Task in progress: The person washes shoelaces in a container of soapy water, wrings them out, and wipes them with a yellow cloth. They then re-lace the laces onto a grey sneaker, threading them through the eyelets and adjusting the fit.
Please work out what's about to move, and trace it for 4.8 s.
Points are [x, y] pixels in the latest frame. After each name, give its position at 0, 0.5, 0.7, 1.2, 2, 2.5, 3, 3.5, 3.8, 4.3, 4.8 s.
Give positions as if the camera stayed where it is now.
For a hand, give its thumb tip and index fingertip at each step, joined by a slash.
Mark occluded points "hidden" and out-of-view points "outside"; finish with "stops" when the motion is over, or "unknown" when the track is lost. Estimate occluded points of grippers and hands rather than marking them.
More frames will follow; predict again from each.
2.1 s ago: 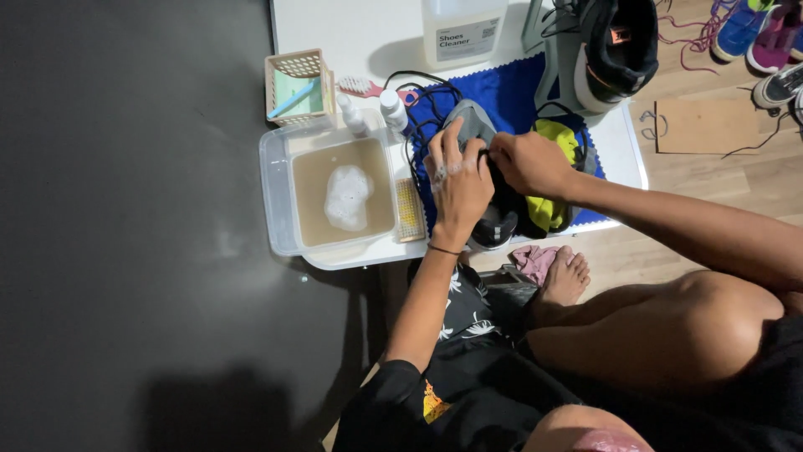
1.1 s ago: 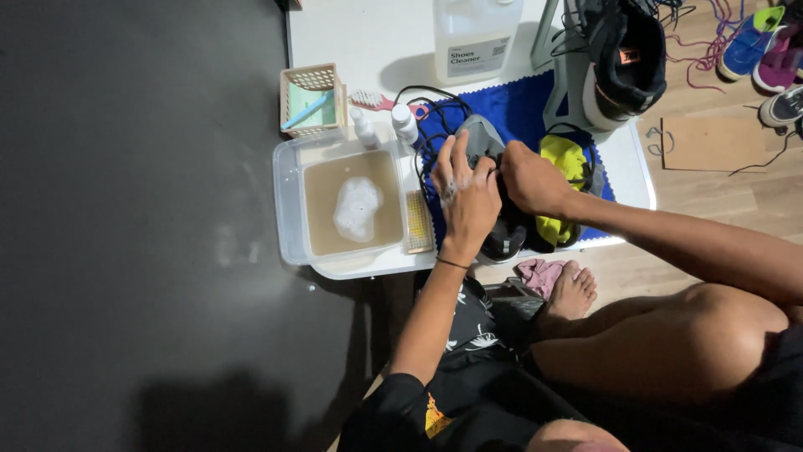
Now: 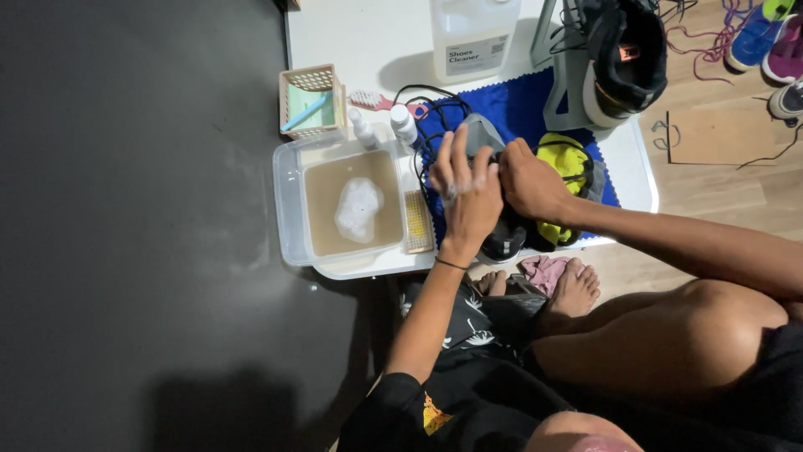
left hand: [497, 163]/[490, 153] [490, 161]/[489, 164] [496, 157]/[491, 155] [501, 171]/[498, 169] [505, 167]/[502, 149] [499, 166]/[493, 171] [501, 159]/[497, 141] [499, 170]/[494, 165] stops

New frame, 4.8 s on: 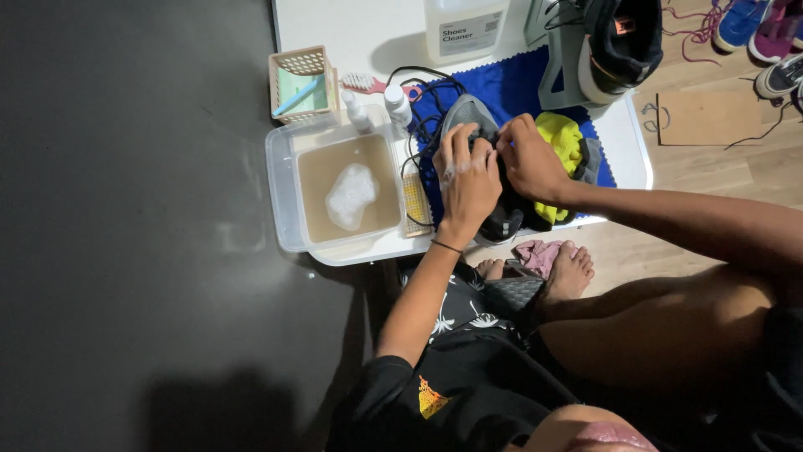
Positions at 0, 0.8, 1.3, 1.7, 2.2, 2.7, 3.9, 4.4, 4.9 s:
black shoelace: [428, 121] [427, 124] [426, 136] [422, 155] [430, 115] [430, 136] [434, 120] [455, 138] [473, 140]
left hand: [495, 149]/[489, 152] [487, 150]/[481, 156] [425, 154]/[420, 149] [386, 266]/[397, 247] [493, 165]/[464, 132] [455, 172]/[450, 159] [464, 153]/[461, 157] [457, 151]/[453, 144] [453, 151]/[452, 144]
right hand: [502, 146]/[505, 144] [500, 149]/[506, 148] [497, 149]/[503, 146] [494, 148]/[490, 144] [490, 162]/[492, 155] [497, 157]/[496, 144] [487, 161]/[492, 148] [492, 144]/[489, 147] [506, 139]/[512, 157]

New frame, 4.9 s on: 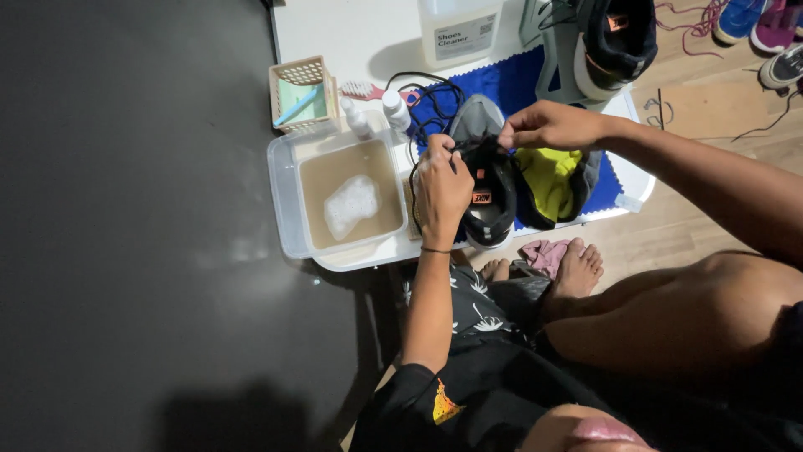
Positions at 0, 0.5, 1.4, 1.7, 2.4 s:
black shoelace: [472, 142] [474, 145] [492, 144] [503, 145] [512, 138]
right hand: [505, 140]/[512, 158] [522, 145]/[530, 167] [569, 143]/[545, 155] [598, 135]/[588, 156] [640, 135]/[614, 148]

